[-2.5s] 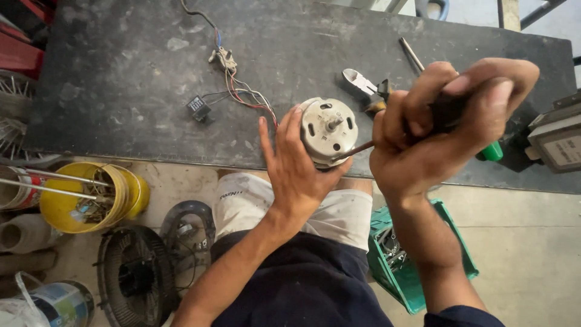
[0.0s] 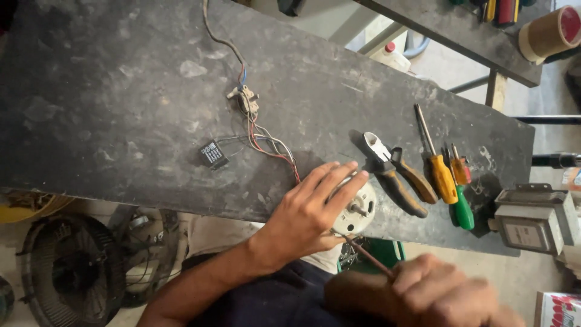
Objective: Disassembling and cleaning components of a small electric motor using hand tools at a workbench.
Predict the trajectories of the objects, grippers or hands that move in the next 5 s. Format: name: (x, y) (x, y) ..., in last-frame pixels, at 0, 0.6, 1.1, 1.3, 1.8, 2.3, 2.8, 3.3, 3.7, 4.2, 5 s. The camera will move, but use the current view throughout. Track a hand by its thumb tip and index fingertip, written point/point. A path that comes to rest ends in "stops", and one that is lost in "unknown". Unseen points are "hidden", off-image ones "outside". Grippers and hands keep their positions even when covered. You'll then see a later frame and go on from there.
small round white electric motor with attached wires: (350, 205) (367, 211) (389, 273) (383, 258) (382, 265) (382, 267) (381, 266) (386, 271) (382, 260) (387, 275) (386, 272)
black-handled screwdriver: (386, 270) (460, 307) outside outside outside outside outside outside outside outside outside
left hand: (348, 231)/(364, 173) (381, 251)/(377, 184) (407, 292)/(409, 250) (393, 253)/(408, 244) (392, 267)/(400, 262) (402, 279)/(386, 257) (396, 269)/(402, 240) (404, 278)/(385, 217) (406, 283)/(388, 231) (395, 273)/(408, 238) (396, 270)/(392, 228)
right hand: (482, 310)/(457, 315) outside/(540, 314) outside outside outside outside outside outside outside outside outside

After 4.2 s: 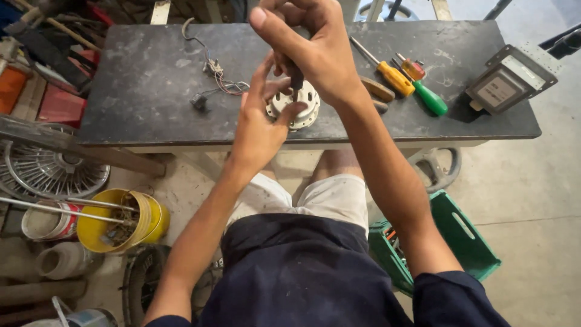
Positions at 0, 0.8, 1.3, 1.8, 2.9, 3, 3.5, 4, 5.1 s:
small round white electric motor with attached wires: (295, 104) (295, 103) (294, 105) (291, 103) (296, 81) stops
black-handled screwdriver: (297, 78) (297, 76) (294, 76) (293, 77) (381, 25) (382, 23) (363, 23) (352, 21) (333, 22)
left hand: (307, 106)/(273, 51) (308, 105)/(258, 46) (311, 108)/(262, 48) (276, 125)/(271, 124) (320, 100)/(273, 71) (312, 101)/(278, 65) (312, 116)/(284, 63) (301, 117)/(301, 62) (303, 115)/(301, 62)
right hand: (255, 14)/(261, 25) (251, 17)/(259, 30) (249, 15)/(260, 30) (257, 27)/(269, 21) (368, 21)/outside (369, 19)/outside (354, 27)/outside (343, 29)/outside (327, 31)/outside

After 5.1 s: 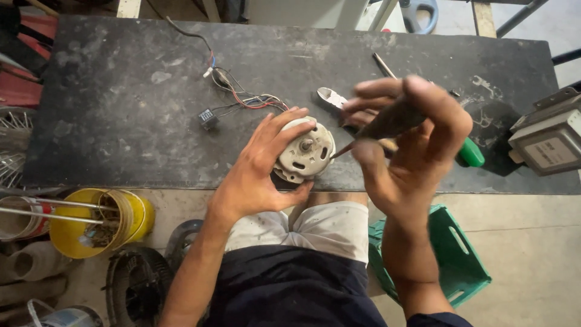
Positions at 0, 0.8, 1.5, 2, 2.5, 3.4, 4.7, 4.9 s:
small round white electric motor with attached wires: (304, 150) (307, 140) (314, 118) (307, 128) (317, 149) (328, 167) (328, 171) (335, 178)
black-handled screwdriver: (377, 129) (349, 117) (367, 107) (377, 101) (374, 150) (400, 211) (396, 197) (396, 187)
left hand: (311, 184)/(314, 125) (333, 179)/(311, 125) (311, 124)/(316, 123) (322, 147)/(315, 115) (341, 175)/(325, 102) (356, 163)/(349, 145) (371, 170)/(344, 138) (361, 157)/(358, 149)
right hand: (363, 131)/(415, 92) (452, 74)/(378, 127) unknown

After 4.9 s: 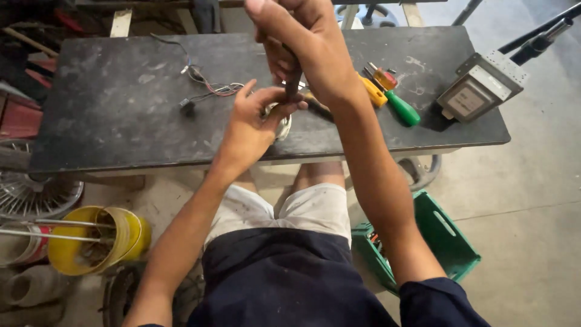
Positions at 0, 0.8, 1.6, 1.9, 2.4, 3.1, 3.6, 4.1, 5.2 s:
small round white electric motor with attached wires: (279, 120) (275, 116) (271, 112) (269, 113) (263, 111) (259, 111) (259, 108) (262, 112) (265, 114)
black-handled screwdriver: (292, 84) (291, 80) (281, 79) (272, 79) (282, 85) (352, 106) (317, 62) (286, 46) (260, 59)
left hand: (299, 105)/(297, 100) (309, 105)/(289, 103) (306, 103)/(284, 93) (309, 111)/(278, 91) (301, 131)/(267, 78) (281, 132)/(252, 85) (263, 137)/(269, 81) (281, 137)/(272, 85) (281, 136)/(268, 96)
right hand: (252, 4)/(268, 41) (253, 0)/(264, 38) outside/(258, 36) (235, 14)/(257, 46) (303, 14)/(309, 51) (436, 75)/(415, 103) (384, 5)/(362, 48) outside/(316, 26) (256, 1)/(276, 51)

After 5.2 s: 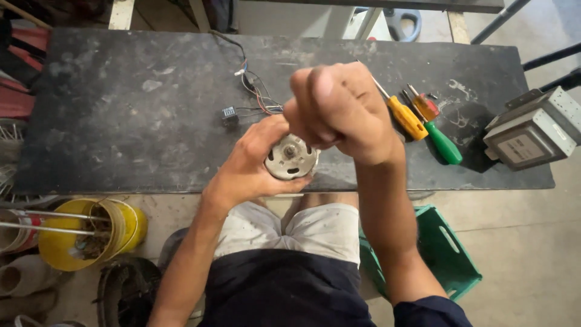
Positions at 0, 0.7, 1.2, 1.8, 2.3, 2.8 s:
small round white electric motor with attached wires: (291, 156) (289, 145) (302, 131) (297, 146) (307, 158) (312, 179)
black-handled screwdriver: (315, 141) hidden hidden (331, 79) (374, 133) (386, 168)
left hand: (308, 181)/(298, 136) (288, 142)/(292, 120) (289, 130)/(303, 126) (317, 172)/(296, 113) (326, 187)/(315, 125) (358, 152)/(331, 141)

